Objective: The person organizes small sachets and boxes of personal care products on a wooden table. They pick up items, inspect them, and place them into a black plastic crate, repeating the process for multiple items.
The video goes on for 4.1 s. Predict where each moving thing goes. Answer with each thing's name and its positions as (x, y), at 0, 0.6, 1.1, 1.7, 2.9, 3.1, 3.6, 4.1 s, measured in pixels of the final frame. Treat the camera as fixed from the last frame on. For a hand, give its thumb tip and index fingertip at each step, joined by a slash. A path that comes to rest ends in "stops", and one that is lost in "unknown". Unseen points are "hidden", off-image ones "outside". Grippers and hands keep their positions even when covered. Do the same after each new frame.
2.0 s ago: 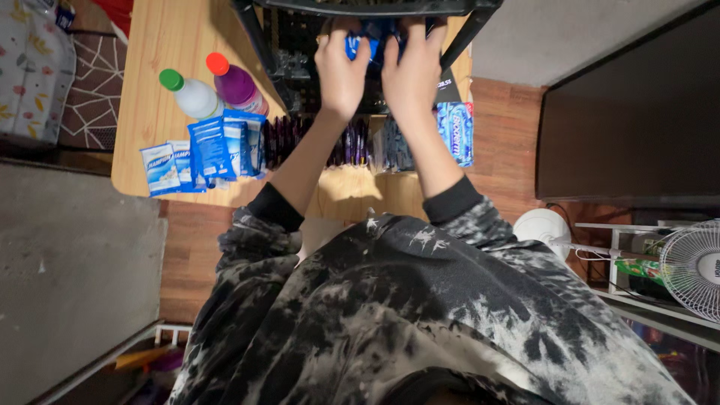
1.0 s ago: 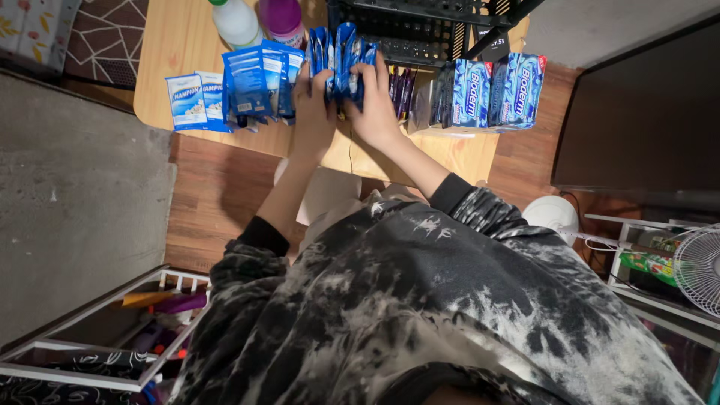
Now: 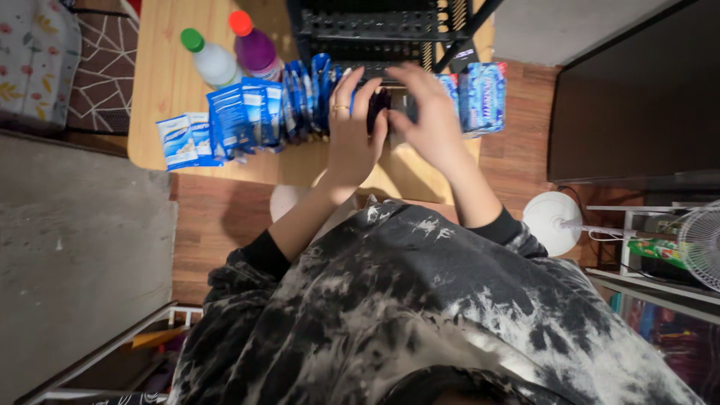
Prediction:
bunch of small white-gold Dove sachets: hidden hidden outside outside (348, 80) (339, 98) (368, 92) (362, 90)
left hand: (380, 112)/(374, 79) outside unknown
right hand: (392, 114)/(393, 70) (424, 57)/(419, 32) (408, 59)/(401, 34) (407, 60)/(402, 35) (384, 72)/(378, 54) (389, 112)/(407, 28) (367, 93)/(379, 55) (357, 110)/(381, 55)

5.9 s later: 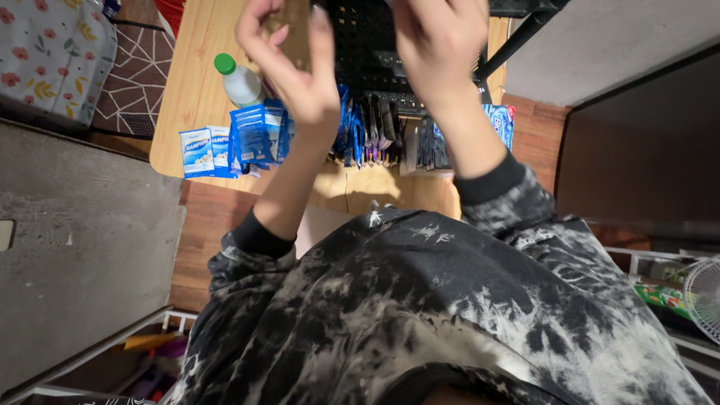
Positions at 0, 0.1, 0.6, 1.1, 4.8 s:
bunch of small white-gold Dove sachets: hidden (378, 33) (406, 93) (416, 95) (401, 130)
left hand: (319, 23)/(276, 6) (352, 61)/(294, 26) (385, 97)/(383, 76) (375, 142)/(376, 139) unknown

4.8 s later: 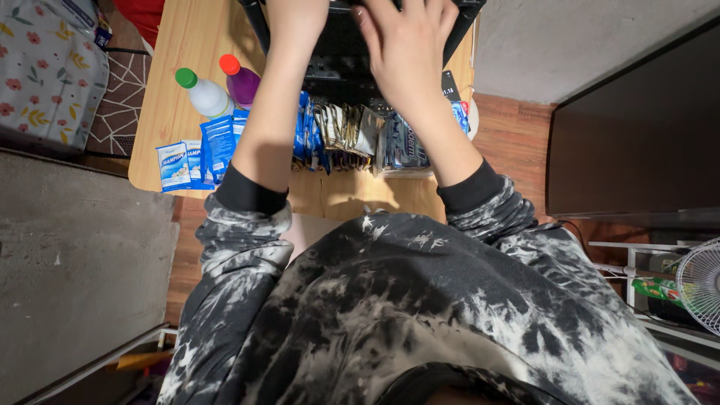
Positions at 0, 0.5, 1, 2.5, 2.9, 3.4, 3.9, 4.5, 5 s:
stack of long white Dove sachets: hidden hidden hidden (321, 152) (308, 139) (271, 157) (290, 185) (297, 186) (299, 190)
strip of white-gold Dove sachets: hidden hidden hidden (307, 143) (327, 139) (313, 134) stops
right hand: (366, 13)/outside (374, 24)/outside (374, 23)/outside (377, 110)/(377, 99) (384, 111)/(381, 93) (362, 113)/(363, 106) (359, 113)/(361, 107) stops

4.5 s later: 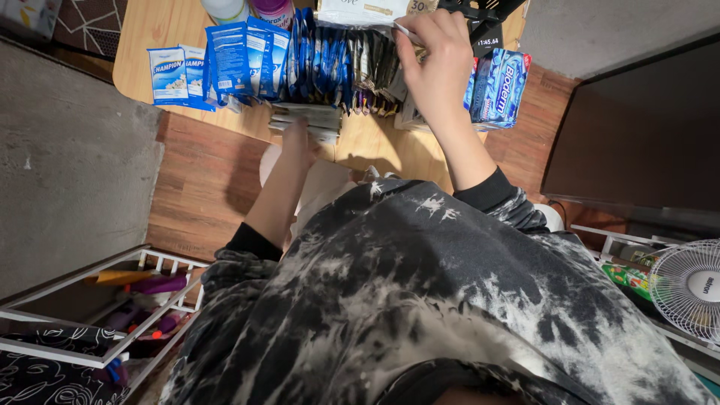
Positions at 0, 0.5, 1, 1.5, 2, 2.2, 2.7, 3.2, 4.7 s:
stack of long white Dove sachets: (305, 121) (306, 128) (311, 128) (319, 91) (348, 56) (353, 51) (348, 51) (314, 59) (328, 30)
strip of white-gold Dove sachets: (371, 11) (372, 14) (370, 14) (377, 13) (411, 3) stops
left hand: (305, 115)/(304, 118) (300, 126)/(280, 146) (302, 140)/(271, 139) (306, 86)/(274, 57) (310, 25)/outside (314, 32)/(304, 0) (347, 47)/(340, 8) (309, 61)/(309, 44) (329, 24)/(314, 12)
right hand: (401, 34)/(401, 25) (399, 34)/(400, 26) (396, 45)/(396, 14) (359, 64)/(363, 2) (379, 59)/(360, 26) (386, 53)/(373, 25) (358, 86)/(359, 19) (342, 96)/(342, 60) (376, 92)/(373, 70)

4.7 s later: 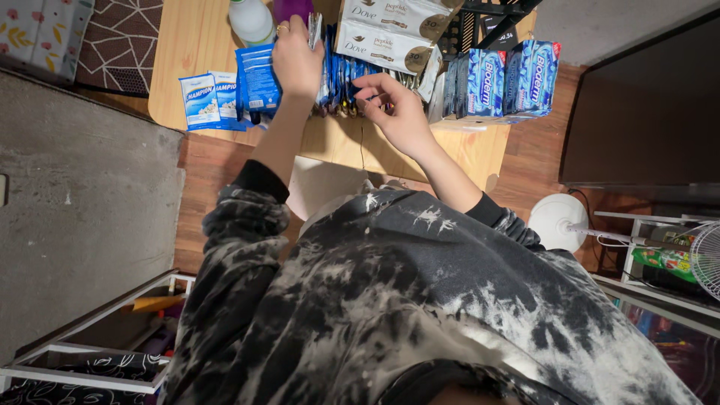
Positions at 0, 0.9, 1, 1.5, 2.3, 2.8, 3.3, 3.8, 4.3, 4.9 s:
stack of long white Dove sachets: (314, 51) (292, 60) stops
strip of white-gold Dove sachets: (391, 28) (404, 26) (405, 28) (420, 29) (450, 14) (375, 95) (352, 98) (352, 92) (311, 60) (280, 69)
left hand: (317, 44)/(301, 35) (353, 3)/outside outside outside outside (348, 71)/(343, 51) (299, 50)/(298, 40) (304, 58)/(299, 33) (228, 85)/(292, 54) (261, 76)/(267, 57)
right hand: (365, 104)/(359, 84) (452, 36)/(450, 28) (455, 37)/(452, 31) (486, 15)/outside (522, 38)/(538, 10) (401, 199)/(418, 186) (459, 96)/(499, 101) (389, 97)/(393, 63) (358, 67)/(378, 43) (347, 94)/(334, 83)

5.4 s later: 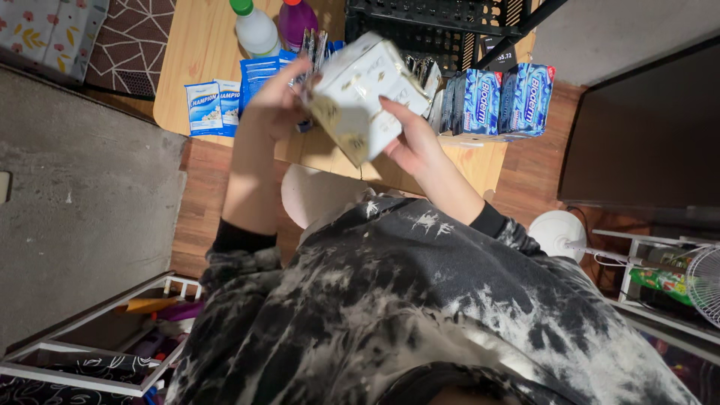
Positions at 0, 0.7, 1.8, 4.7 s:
strip of white-gold Dove sachets: (366, 99) (352, 81) (165, 85) (191, 72)
left hand: (306, 63)/(316, 61) (325, 67)/(287, 26) (177, 96)/(161, 72) (396, 2)/outside
right hand: (388, 103)/(378, 96) (378, 111)/(381, 99) (244, 106)/(216, 69) unknown

